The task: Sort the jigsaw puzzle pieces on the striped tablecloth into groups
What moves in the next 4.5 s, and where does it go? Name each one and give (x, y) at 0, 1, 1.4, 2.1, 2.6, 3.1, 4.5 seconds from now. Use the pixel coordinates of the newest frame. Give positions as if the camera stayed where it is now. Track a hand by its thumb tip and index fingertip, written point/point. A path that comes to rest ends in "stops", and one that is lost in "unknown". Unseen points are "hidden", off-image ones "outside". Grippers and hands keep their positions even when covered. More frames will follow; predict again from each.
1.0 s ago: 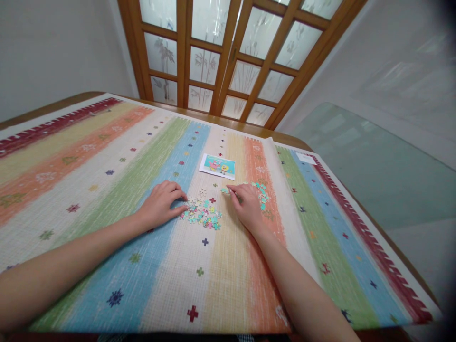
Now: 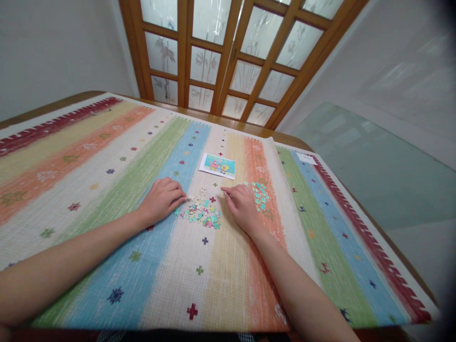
left hand: (187, 200)/(185, 199) (186, 200)/(189, 197) (180, 192)/(183, 190) (175, 218)/(178, 204) (179, 219)/(183, 206) (186, 220)/(185, 211) (190, 206)/(187, 207)
right hand: (226, 194)/(220, 191) (250, 183)/(248, 184) (256, 186)/(252, 183) (230, 194)/(226, 191) (228, 197)/(221, 194) (202, 222)/(193, 214) (204, 217)/(197, 214)

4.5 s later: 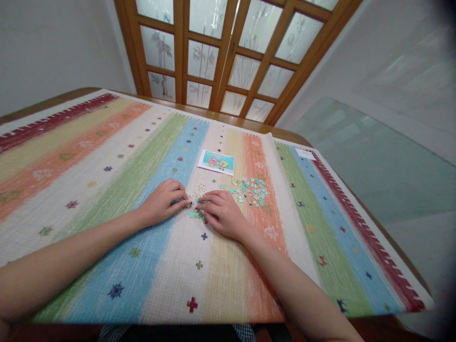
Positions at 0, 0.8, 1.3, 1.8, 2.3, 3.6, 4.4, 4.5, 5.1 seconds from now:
pile of multicolored puzzle pieces: (195, 206) (195, 206) (195, 206) (195, 206) (195, 206) (208, 212) (209, 210) stops
left hand: (189, 203)/(186, 203) (185, 199)/(180, 197) (189, 218)/(198, 212) (182, 205)/(188, 206) (178, 201)/(183, 204) (191, 225)/(207, 216) (192, 237)/(210, 223) (187, 233)/(204, 223) (189, 237)/(206, 228)
right hand: (203, 212)/(196, 210) (202, 216)/(198, 213) (215, 198)/(210, 196) (214, 201)/(207, 197) (210, 205)/(201, 196) (220, 203)/(214, 203) (222, 203)/(216, 202) (222, 203)/(216, 202) (229, 202)/(221, 202)

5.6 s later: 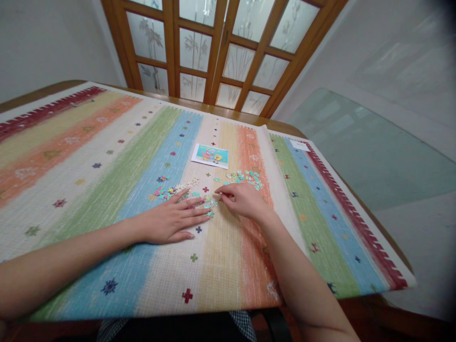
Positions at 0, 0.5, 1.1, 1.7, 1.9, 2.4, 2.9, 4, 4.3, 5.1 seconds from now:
pile of multicolored puzzle pieces: (191, 198) (195, 198) (180, 200) stops
single small puzzle piece: (216, 196) (215, 196) (215, 194) (217, 192) (225, 181) (221, 182) hidden hidden hidden hidden
left hand: (195, 238)/(213, 222) (184, 223)/(196, 221) (179, 193)/(185, 190) (181, 203)/(191, 195) (180, 200)/(190, 195) (180, 200)/(191, 192) (180, 198)/(189, 187) (168, 181)/(176, 180) (163, 183)/(174, 185) (167, 192)/(171, 187)
right hand: (223, 196)/(216, 194) (222, 197)/(215, 196) (221, 194)/(215, 195) (222, 191)/(218, 193) (228, 183)/(224, 182) (222, 182)/(221, 180) (224, 181)/(222, 179) (206, 201)/(200, 195) (205, 196)/(201, 190) (203, 193)/(198, 181)

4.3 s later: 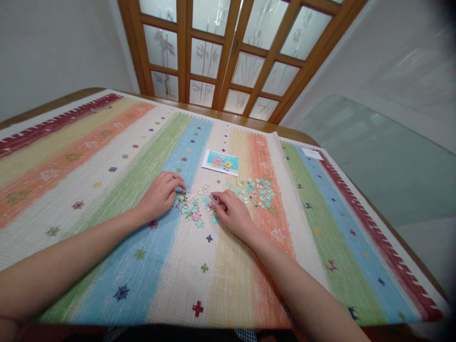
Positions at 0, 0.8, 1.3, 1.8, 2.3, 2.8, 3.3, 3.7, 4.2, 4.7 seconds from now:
left hand: (174, 189)/(185, 191) (178, 199)/(181, 193) (183, 197)/(182, 195) (178, 184)/(177, 184) (176, 196)/(177, 193) (177, 194)/(179, 188) (175, 198)/(173, 195) (173, 192)/(171, 191) (179, 190)/(184, 185) (191, 188)/(198, 180)
right hand: (216, 204)/(211, 197) (213, 201)/(208, 188) (212, 200)/(209, 187) (212, 200)/(209, 187) (211, 200)/(208, 188) (210, 201)/(208, 192) (210, 201)/(208, 192) (210, 201)/(208, 192) (211, 198)/(205, 186) (199, 185)/(194, 177)

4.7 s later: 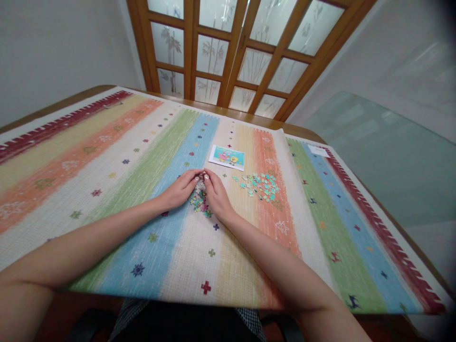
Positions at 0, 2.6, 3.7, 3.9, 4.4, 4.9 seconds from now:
pile of multicolored puzzle pieces: (199, 199) hidden (173, 183) stops
pile of turquoise puzzle pieces: (261, 186) (261, 186) (246, 182) (246, 184) (242, 191) (236, 202)
left hand: (199, 180)/(206, 173) (196, 194)/(198, 194) (239, 203)/(243, 183) (240, 204)/(243, 186) (239, 189)/(239, 190) (236, 180)/(236, 182)
right hand: (207, 177)/(202, 170) (359, 192)/(332, 181) (246, 189)/(245, 175) (245, 191)/(243, 176) (242, 203)/(236, 187) (239, 206)/(230, 197)

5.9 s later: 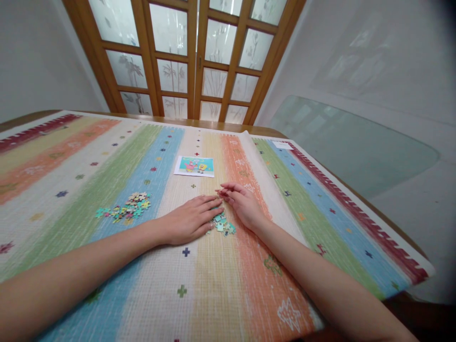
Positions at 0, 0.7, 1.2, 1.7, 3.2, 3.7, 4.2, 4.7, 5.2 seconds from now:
pile of turquoise puzzle pieces: (222, 224) (219, 220) (212, 216) (212, 216) (212, 216) (212, 216) (202, 216) (202, 220) (208, 220)
left hand: (215, 227)/(226, 213) (212, 215)/(220, 204) (210, 202)/(203, 204) (205, 195)/(200, 200) (186, 201)/(196, 200) (189, 206)/(194, 205) (190, 207)/(193, 202) (189, 208)/(192, 200) (192, 211)/(188, 206)
right hand: (225, 192)/(223, 187) (225, 192)/(222, 186) (225, 192)/(223, 187) (212, 202)/(210, 199) (219, 195)/(218, 198) (221, 198)/(216, 196) (209, 226)/(194, 219) (202, 233)/(190, 218) (211, 216)/(200, 213)

